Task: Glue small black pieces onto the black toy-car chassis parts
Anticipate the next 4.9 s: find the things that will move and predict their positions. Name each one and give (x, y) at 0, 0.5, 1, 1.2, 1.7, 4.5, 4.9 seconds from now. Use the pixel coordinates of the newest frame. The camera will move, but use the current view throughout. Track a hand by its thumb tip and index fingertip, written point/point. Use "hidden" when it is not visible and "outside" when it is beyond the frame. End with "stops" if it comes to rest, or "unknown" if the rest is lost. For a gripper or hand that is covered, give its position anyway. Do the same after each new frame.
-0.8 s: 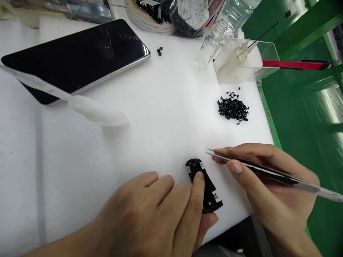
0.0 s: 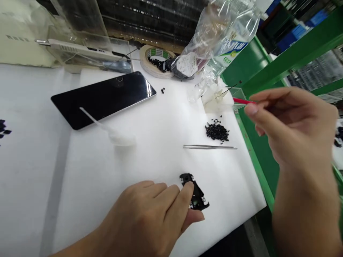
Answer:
thin needle applicator with black end: (230, 89) (230, 128) (230, 178) (225, 176) (237, 173) hidden (229, 82)
left hand: (196, 208)/(196, 190) (196, 206)/(195, 188) (209, 224)/(201, 192) (212, 227)/(202, 191) (200, 223)/(196, 189) outside outside
right hand: (233, 113)/(239, 102) (275, 80)/(265, 81) (234, 181)/(237, 178) (227, 178)/(232, 173) (240, 175)/(243, 173) outside/(159, 228) (107, 176)/(113, 171)

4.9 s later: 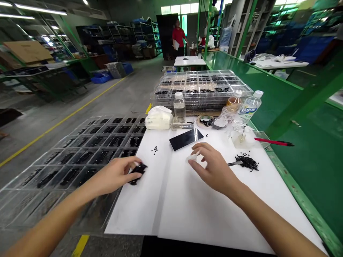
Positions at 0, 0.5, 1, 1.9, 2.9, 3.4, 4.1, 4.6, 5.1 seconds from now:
black toy-car chassis: (139, 169) (178, 149) (229, 197) (232, 205) (229, 203) hidden hidden hidden hidden
black toy-car chassis: (135, 177) (181, 158) (181, 158) (181, 158) (181, 158) (181, 159) (220, 208) (221, 204) (232, 196)
white glue squeeze bottle: (192, 158) (285, 216) (282, 183) (268, 183) (195, 157) (195, 157) (229, 172) (275, 193) (274, 192)
left hand: (146, 172)/(141, 166) (181, 147)/(177, 150) (229, 193)/(227, 186) (241, 244)/(240, 217) (232, 216)/(221, 215) (204, 185)/(183, 162) (227, 222)/(224, 216) (219, 236)/(229, 220) (226, 216)/(236, 209)
right hand: (193, 160)/(193, 160) (270, 212)/(265, 205) (272, 173)/(261, 176) (256, 174)/(251, 178) (209, 173)/(217, 164) unknown

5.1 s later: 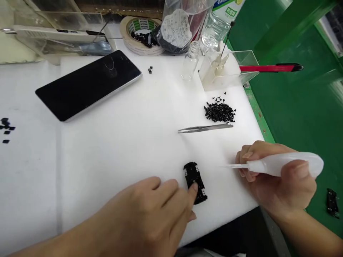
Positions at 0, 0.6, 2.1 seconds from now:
black toy-car chassis: (195, 183) (195, 182) (195, 209)
white glue squeeze bottle: (262, 167) (258, 161) (95, 142)
left hand: (187, 214)/(201, 198) (187, 203)/(198, 184) (192, 206)/(191, 190)

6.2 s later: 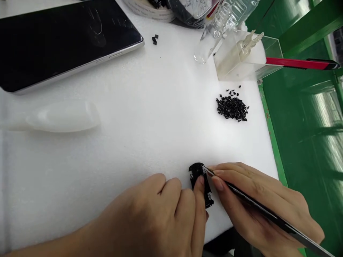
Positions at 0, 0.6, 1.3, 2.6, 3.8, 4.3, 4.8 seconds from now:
black toy-car chassis: (201, 185) (200, 185) (201, 185) (207, 192) (205, 186) (208, 191) (208, 192)
metal tweezers: (268, 213) (267, 212) (269, 205) (272, 176) (215, 125) stops
thin needle applicator with black end: (266, 10) (266, 10) (266, 10) (266, 10) (276, 7) (289, 173) (247, 169)
left hand: (200, 205)/(199, 193) (191, 205)/(199, 192) (203, 217)/(206, 194) (215, 219)/(209, 183) (202, 210)/(203, 183) (213, 214)/(207, 183) (213, 218)/(208, 181)
right hand: (222, 179)/(219, 180) (219, 177)/(217, 180) (220, 175)/(215, 170) (227, 169)/(226, 162) outside/(282, 3) (306, 175)/outside (250, 171)/(270, 167)

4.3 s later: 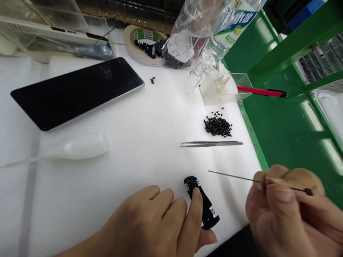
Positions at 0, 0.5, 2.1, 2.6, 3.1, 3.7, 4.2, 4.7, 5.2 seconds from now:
black toy-car chassis: (202, 203) (202, 204) hidden hidden (201, 202) (202, 204) (195, 201) stops
thin needle applicator with black end: (260, 182) (232, 180) (234, 66) (228, 72) (252, 177) (231, 176) (312, 99) (261, 57) (233, 60)
right hand: (273, 183)/(292, 188) (236, 182)/(247, 178) (243, 56)/(244, 63) (239, 57)/(237, 67) (252, 181)/(269, 179) (234, 178)/(240, 173) (293, 103)/(296, 107) (292, 33)/(279, 50) (245, 48)/(253, 32)

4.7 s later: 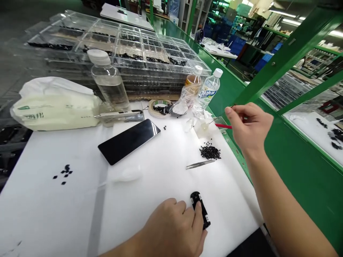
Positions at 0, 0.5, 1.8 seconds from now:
black toy-car chassis: (200, 210) (201, 211) (193, 204)
thin needle applicator with black end: (219, 118) (205, 123) hidden
left hand: (200, 228)/(201, 206) (202, 228)/(200, 207) (212, 236)/(207, 234)
right hand: (227, 110)/(225, 114) (208, 120)/(210, 113) unknown

